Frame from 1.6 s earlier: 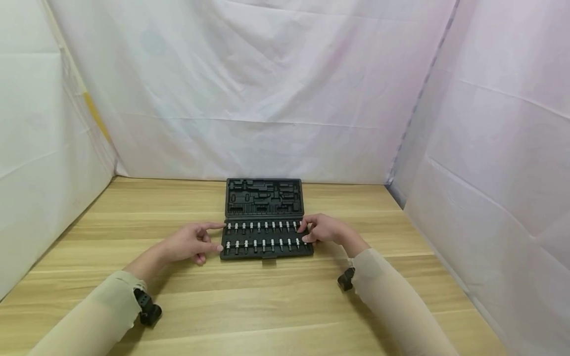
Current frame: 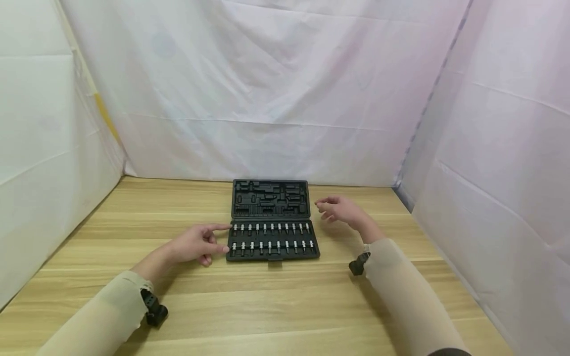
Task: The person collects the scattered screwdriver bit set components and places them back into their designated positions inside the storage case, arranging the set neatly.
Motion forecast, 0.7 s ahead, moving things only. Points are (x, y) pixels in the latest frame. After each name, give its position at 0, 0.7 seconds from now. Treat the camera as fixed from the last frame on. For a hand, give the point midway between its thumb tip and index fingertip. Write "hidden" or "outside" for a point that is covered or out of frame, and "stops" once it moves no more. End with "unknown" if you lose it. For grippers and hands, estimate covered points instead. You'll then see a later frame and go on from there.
right hand: (318, 205) (308, 192)

